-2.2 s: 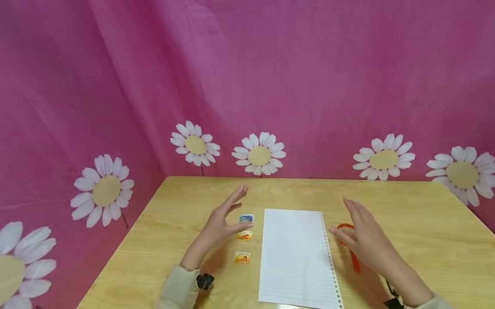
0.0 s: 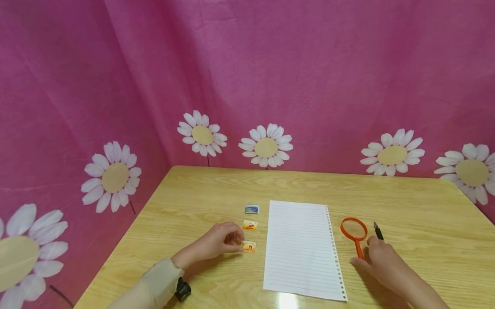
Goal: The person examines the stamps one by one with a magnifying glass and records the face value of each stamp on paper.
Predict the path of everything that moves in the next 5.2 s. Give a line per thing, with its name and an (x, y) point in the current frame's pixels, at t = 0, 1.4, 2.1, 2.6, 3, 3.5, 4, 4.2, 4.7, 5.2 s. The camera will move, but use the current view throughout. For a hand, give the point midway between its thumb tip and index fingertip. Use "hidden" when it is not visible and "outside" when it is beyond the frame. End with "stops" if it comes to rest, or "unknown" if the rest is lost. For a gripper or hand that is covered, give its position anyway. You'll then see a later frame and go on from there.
orange magnifying glass: (356, 239) (359, 237) (361, 236) (356, 231) (351, 230) (342, 235) (339, 238) (336, 239) (329, 241) (321, 242)
right hand: (357, 250) (363, 247) (366, 246) (364, 241) (360, 238) (355, 240) (352, 243) (349, 244) (345, 247) unknown

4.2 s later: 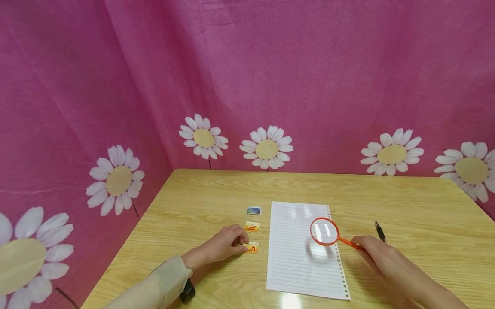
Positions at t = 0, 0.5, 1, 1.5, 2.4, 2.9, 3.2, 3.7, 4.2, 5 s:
orange magnifying glass: (337, 238) (331, 240) (323, 241) (314, 242) (301, 244) (293, 244) (288, 244) (284, 245) (279, 245) (273, 247)

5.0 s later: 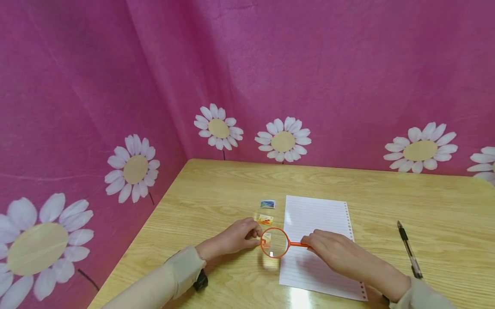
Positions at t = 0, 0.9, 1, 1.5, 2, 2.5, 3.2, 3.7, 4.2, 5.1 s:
orange magnifying glass: (288, 244) (287, 243) (287, 243) (287, 243) (290, 243) (295, 243) (303, 244) (309, 244) (317, 244) (334, 245)
right hand: (306, 242) (305, 242) (305, 242) (305, 242) (307, 242) (312, 242) (321, 244) (328, 244) (336, 247) (351, 247)

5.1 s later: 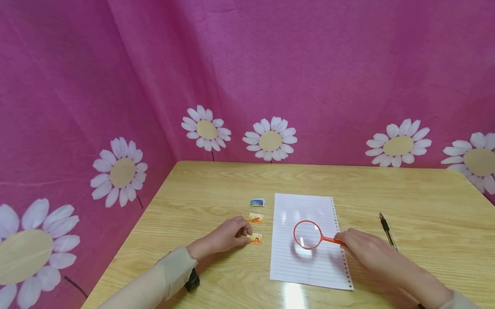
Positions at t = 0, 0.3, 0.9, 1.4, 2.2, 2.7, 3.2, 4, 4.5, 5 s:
orange magnifying glass: (321, 238) (325, 238) (335, 236) (344, 237) (356, 238) (365, 237) (368, 233) stops
right hand: (337, 239) (343, 240) (353, 239) (362, 240) (375, 242) (382, 243) (385, 240) (381, 233) (380, 238) (380, 241)

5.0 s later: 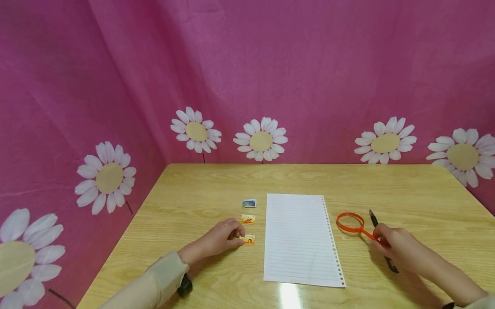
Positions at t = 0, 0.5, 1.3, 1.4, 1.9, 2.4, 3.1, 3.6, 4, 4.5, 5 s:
orange magnifying glass: (361, 229) (361, 232) (355, 236) stops
left hand: (246, 236) (246, 236) (247, 235) (246, 235) (247, 236) (250, 237) (260, 248) (268, 257) (270, 262) (270, 266) (270, 266)
right hand: (369, 238) (368, 242) (359, 251) (358, 251) (356, 252) (358, 239) (363, 228) (369, 219) stops

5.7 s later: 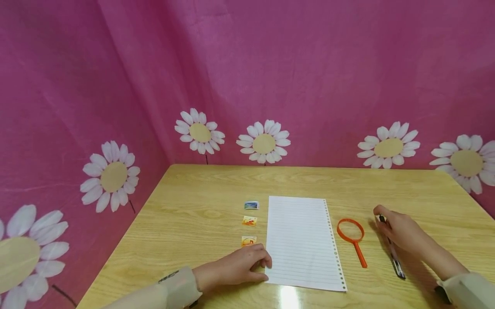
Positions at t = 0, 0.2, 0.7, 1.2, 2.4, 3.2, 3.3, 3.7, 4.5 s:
black ballpoint pen: (391, 246) (392, 245) (389, 242) (386, 240) (419, 231) (405, 232) (402, 231) (389, 230) (356, 229)
right hand: (373, 217) (376, 220) (382, 221) (386, 221) (387, 218) (371, 222) (368, 222) (357, 221) (331, 220)

